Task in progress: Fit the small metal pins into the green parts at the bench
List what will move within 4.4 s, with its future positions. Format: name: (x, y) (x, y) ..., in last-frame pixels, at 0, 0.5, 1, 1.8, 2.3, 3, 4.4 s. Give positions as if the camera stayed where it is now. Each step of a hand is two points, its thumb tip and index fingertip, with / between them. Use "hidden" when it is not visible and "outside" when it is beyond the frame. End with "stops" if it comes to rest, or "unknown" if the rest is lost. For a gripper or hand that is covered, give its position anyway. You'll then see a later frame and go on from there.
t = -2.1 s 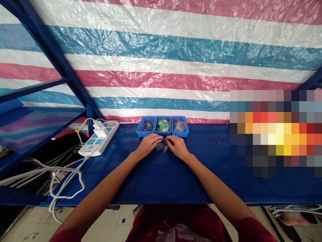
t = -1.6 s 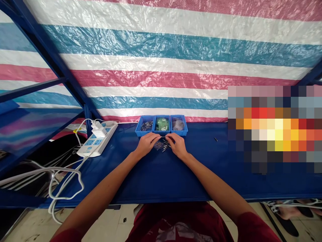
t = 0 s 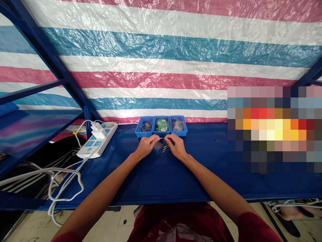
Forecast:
small black and silver pin: (163, 138) (162, 138) (163, 138) (163, 138) (163, 137) (163, 138) (150, 128)
left hand: (159, 139)/(161, 140) (159, 138)/(161, 140) (160, 139)/(160, 139) (160, 138)/(160, 139) (161, 136)/(161, 135) (162, 138)/(163, 133) (152, 130)/(155, 129)
right hand: (166, 139)/(163, 139) (166, 139)/(164, 138) (167, 138)/(165, 141) (167, 139)/(164, 141) (166, 139)/(164, 141) (167, 138)/(164, 136) (168, 143)/(169, 144)

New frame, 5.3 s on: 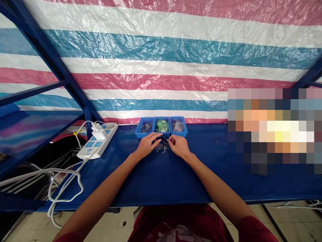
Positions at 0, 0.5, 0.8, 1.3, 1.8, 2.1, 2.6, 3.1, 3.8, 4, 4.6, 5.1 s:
left hand: (160, 140)/(163, 136) (160, 139)/(161, 141) (159, 139)/(160, 141) (160, 140)/(160, 142) (161, 141)/(160, 142) (160, 140)/(159, 145) (160, 140)/(160, 142) (160, 140)/(159, 141) (161, 140)/(159, 138) (161, 140)/(160, 139) (160, 138)/(163, 137) (160, 139)/(162, 135)
right hand: (169, 141)/(169, 142) (165, 141)/(164, 141) (164, 141)/(164, 142) (165, 140)/(164, 140) (166, 140)/(164, 143) (164, 141)/(163, 142) (164, 141)/(163, 140) (165, 140)/(164, 140) (167, 139)/(165, 141) (167, 139)/(165, 142) (170, 137)/(166, 138) (164, 143)/(162, 144)

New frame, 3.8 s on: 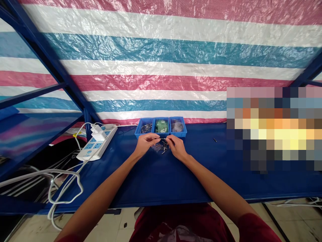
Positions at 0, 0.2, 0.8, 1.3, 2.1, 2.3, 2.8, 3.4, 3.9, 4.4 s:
small black and silver pin: (163, 138) (163, 139) (164, 136) (160, 139) (145, 128) hidden hidden hidden hidden hidden
left hand: (160, 140)/(159, 138) (161, 141)/(160, 139) (160, 138)/(163, 137) (160, 139)/(162, 135) (143, 125)/(146, 128) (150, 129)/(151, 130) (162, 151)/(159, 149) (156, 148)/(158, 150) (158, 143)/(160, 142) (161, 142)/(161, 143)
right hand: (167, 139)/(165, 142) (166, 139)/(165, 142) (169, 137)/(166, 138) (164, 143)/(162, 144) (167, 140)/(164, 141) (167, 139)/(165, 141) (163, 149)/(164, 146) (163, 151)/(163, 148) (164, 140)/(164, 141) (167, 136)/(164, 141)

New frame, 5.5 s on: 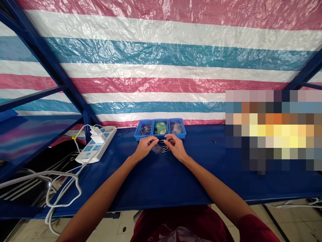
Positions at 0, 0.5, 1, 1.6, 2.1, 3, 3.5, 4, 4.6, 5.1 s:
left hand: (158, 140)/(158, 144) (158, 140)/(158, 145) (160, 142)/(159, 144) (160, 141)/(159, 143) (160, 141)/(159, 141) (158, 139)/(160, 138) (160, 141)/(161, 138) (159, 140)/(159, 137) (161, 142)/(161, 142) (160, 141)/(158, 148)
right hand: (165, 141)/(164, 139) (164, 141)/(164, 143) (165, 140)/(164, 142) (165, 140)/(164, 144) (166, 140)/(164, 143) (168, 138)/(165, 141) (168, 139)/(165, 141) (161, 145)/(162, 146) (167, 140)/(166, 144) (164, 142)/(163, 142)

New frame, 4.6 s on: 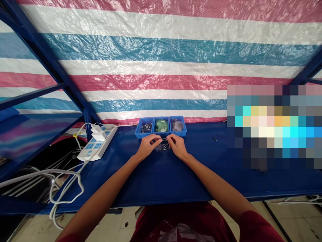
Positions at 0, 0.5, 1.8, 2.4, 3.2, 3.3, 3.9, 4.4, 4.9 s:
right hand: (167, 137)/(167, 142) (165, 140)/(164, 140) (170, 136)/(166, 140) (163, 142)/(163, 143) (167, 138)/(166, 139) (167, 138)/(166, 140) (166, 138)/(164, 140) stops

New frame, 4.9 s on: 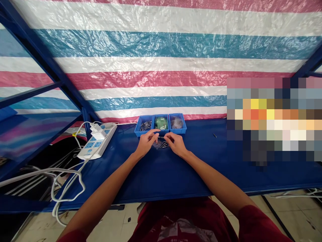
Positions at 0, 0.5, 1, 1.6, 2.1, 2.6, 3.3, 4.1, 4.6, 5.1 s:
small black and silver pin: (162, 137) (162, 135) (151, 133) (162, 136) (162, 138) (146, 127) hidden hidden hidden hidden
small black and silver pin: hidden hidden hidden hidden hidden hidden (166, 143) (162, 138) stops
left hand: (159, 135)/(161, 132) (159, 135)/(160, 134) (152, 130)/(153, 131) (160, 136)/(161, 131) (160, 137)/(161, 134) (146, 125)/(147, 133) (159, 139)/(158, 139) stops
right hand: (164, 137)/(163, 140) (165, 136)/(164, 138) (167, 135)/(163, 136) (166, 136)/(163, 136) (164, 138)/(163, 140) (167, 135)/(164, 135) (169, 145)/(167, 145) (166, 139)/(164, 141) (165, 137)/(164, 138) (166, 136)/(164, 138)

